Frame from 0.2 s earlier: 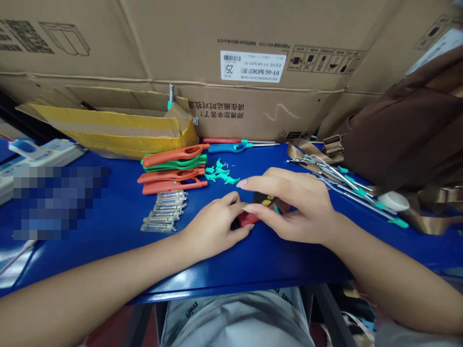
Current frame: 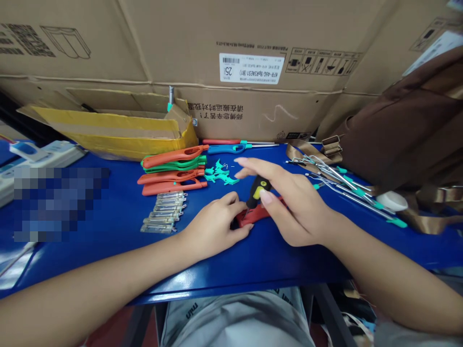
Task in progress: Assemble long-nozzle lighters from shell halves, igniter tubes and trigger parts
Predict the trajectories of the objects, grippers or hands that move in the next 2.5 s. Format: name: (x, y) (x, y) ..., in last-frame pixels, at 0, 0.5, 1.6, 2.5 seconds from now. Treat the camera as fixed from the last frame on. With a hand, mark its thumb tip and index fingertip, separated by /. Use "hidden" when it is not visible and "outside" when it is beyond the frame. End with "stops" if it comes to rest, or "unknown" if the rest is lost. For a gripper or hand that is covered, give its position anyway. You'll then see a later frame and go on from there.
black and yellow screwdriver: (258, 191) (253, 196) (262, 197) (270, 165)
left hand: (250, 224)/(247, 220) (249, 223)/(246, 221) (248, 224)/(248, 217) (237, 224)/(239, 212)
right hand: (258, 198)/(235, 170) (257, 204)/(231, 181) (246, 207)/(245, 184) (278, 161)/(273, 159)

